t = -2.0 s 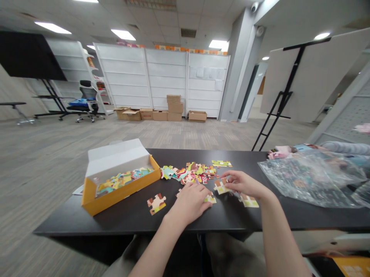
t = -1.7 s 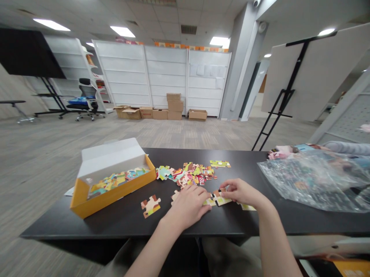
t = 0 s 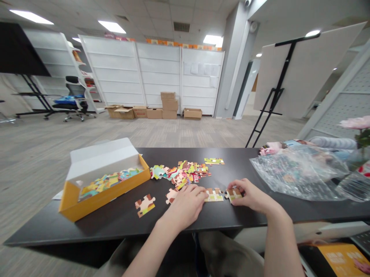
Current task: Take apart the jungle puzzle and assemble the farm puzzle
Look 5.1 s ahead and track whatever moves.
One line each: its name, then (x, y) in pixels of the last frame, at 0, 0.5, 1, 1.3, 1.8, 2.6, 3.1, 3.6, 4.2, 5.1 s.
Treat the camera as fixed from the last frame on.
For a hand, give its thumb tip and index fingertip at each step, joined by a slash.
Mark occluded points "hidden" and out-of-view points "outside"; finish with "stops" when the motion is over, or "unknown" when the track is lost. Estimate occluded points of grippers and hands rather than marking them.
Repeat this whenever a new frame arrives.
fence corner puzzle piece: (235, 195) (230, 195) (230, 196) (229, 196) (229, 197) (230, 198) (231, 199) (231, 201) (225, 204) (225, 204)
left hand: (202, 200)/(209, 199) (204, 201)/(210, 200) (204, 202)/(210, 200) (205, 202)/(211, 200) (205, 202)/(211, 201) (207, 206)/(211, 205) (208, 206)/(212, 206) (209, 207)/(213, 206) (183, 183)/(180, 176) (169, 175)/(174, 168)
right hand: (235, 204)/(228, 191) (228, 202)/(222, 190) (224, 195)/(223, 191) (223, 195)/(223, 192) (224, 194)/(221, 192) (226, 195)/(227, 196) (227, 195)/(229, 196) (227, 193)/(228, 192) (205, 175)/(206, 178) (184, 182)/(184, 174)

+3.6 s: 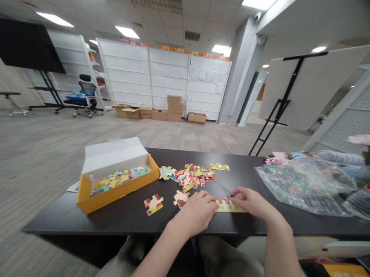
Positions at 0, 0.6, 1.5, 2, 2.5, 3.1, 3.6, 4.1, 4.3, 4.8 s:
fence and grass puzzle piece: (218, 206) (210, 206) stops
cow puzzle piece with yellow edge: (154, 204) (154, 204) (154, 204) (154, 204) (154, 204) (157, 199) (171, 187) (204, 186) (209, 188) (215, 185)
left hand: (216, 211)/(219, 210) (189, 186)/(187, 178) (176, 176)/(181, 170) (169, 175)/(172, 171) (154, 208)/(153, 189) (154, 205)/(161, 187) (169, 192)/(169, 166) (198, 199)/(201, 173) (202, 199)/(205, 177) (210, 193)/(209, 181)
right hand: (232, 199)/(233, 199) (212, 180)/(212, 183) (191, 185)/(191, 177) (194, 187)/(196, 182) (208, 184)/(209, 182) (191, 188)/(192, 184) (179, 193)/(178, 184) (204, 183)/(203, 179) (210, 185)/(208, 180) (214, 181)/(215, 176)

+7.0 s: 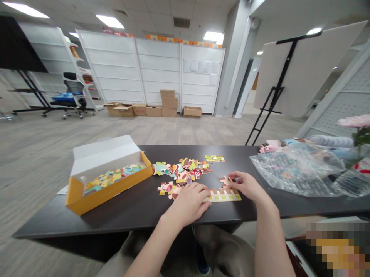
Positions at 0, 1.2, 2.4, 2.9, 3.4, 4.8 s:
cream and brown cow puzzle piece: hidden (177, 192) (196, 189) (217, 180) (218, 183) (216, 185)
left hand: (211, 203)/(210, 199) (181, 199)/(175, 189) (194, 189)/(197, 177) (207, 183)/(211, 179) (215, 191)/(218, 187) (186, 178)/(186, 172)
right hand: (229, 183)/(227, 179) (225, 178)/(225, 179) (209, 174)/(208, 175) (219, 175)/(220, 176) (220, 179)/(220, 178) (218, 182)/(218, 181)

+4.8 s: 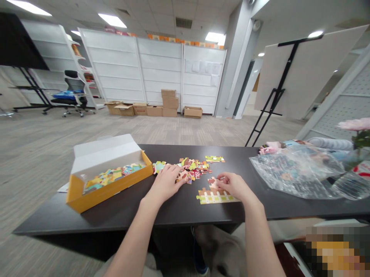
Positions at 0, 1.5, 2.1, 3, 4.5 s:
middle fence puzzle piece: (219, 197) (219, 197) (219, 197) (231, 199) (232, 199)
fence corner puzzle piece: (234, 198) (234, 198) (234, 198) (243, 198) (245, 197)
fence and grass puzzle piece: (204, 197) (204, 197) (204, 197) (217, 200) hidden
cream and brown cow puzzle piece: (214, 184) (214, 184) (214, 184) (224, 184) (225, 184)
red, cream and green puzzle piece: (182, 176) (178, 193) (178, 194) (178, 194) hidden
pink and brown pig puzzle piece: hidden (185, 179) (186, 178) (188, 199) (181, 198)
left hand: (186, 178)/(186, 172) (177, 197)/(181, 195) (185, 180)/(183, 179) (185, 203)/(186, 205) (173, 185)/(176, 182)
right hand: (218, 183)/(218, 182) (219, 184)/(220, 183) (219, 184)/(221, 182) (225, 181)/(227, 181) (189, 166)/(191, 165)

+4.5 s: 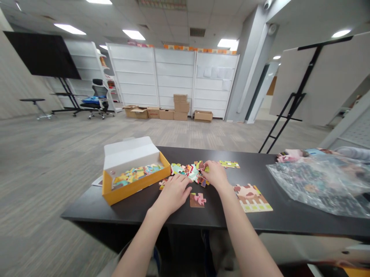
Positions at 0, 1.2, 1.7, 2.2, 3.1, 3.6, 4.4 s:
pink and green pig puzzle piece: (203, 168) (215, 197) (209, 197) (210, 199) (209, 199) (213, 198) (218, 199)
left hand: (190, 187)/(192, 184) (200, 210)/(199, 196) (194, 208)/(194, 196) (193, 207)/(193, 195) (197, 208)/(198, 196) stops
right hand: (203, 170)/(205, 168) (222, 202)/(216, 191) (209, 204)/(211, 195) (215, 206)/(207, 191) (213, 207)/(204, 193) (215, 193)/(212, 192) (217, 191)/(215, 189)

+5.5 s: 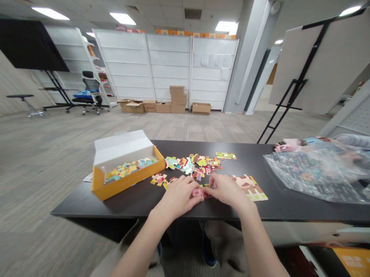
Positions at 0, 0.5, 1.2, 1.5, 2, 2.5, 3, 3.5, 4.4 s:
pink and brown pig puzzle piece: (196, 193) (195, 199) (198, 197) (206, 197) (203, 199) (192, 198) stops
pink and green pig puzzle piece: (206, 191) (206, 198) (209, 197) (217, 197) (215, 198) (205, 197) stops
yellow-green puzzle piece: hidden hidden hidden hidden hidden (203, 162) (202, 161) (214, 162) hidden
left hand: (201, 198)/(198, 192) (200, 203)/(196, 200) (204, 203)/(204, 196) (213, 204)/(211, 195) (210, 203)/(210, 198) (200, 204)/(200, 199) (196, 202)/(199, 198) stops
right hand: (205, 188)/(212, 187) (229, 189)/(233, 187) (225, 192)/(227, 189) (225, 192)/(226, 188) (225, 192)/(227, 188) (219, 168)/(220, 170) (204, 165)/(206, 162) (218, 163)/(217, 163) (198, 164)/(194, 155)

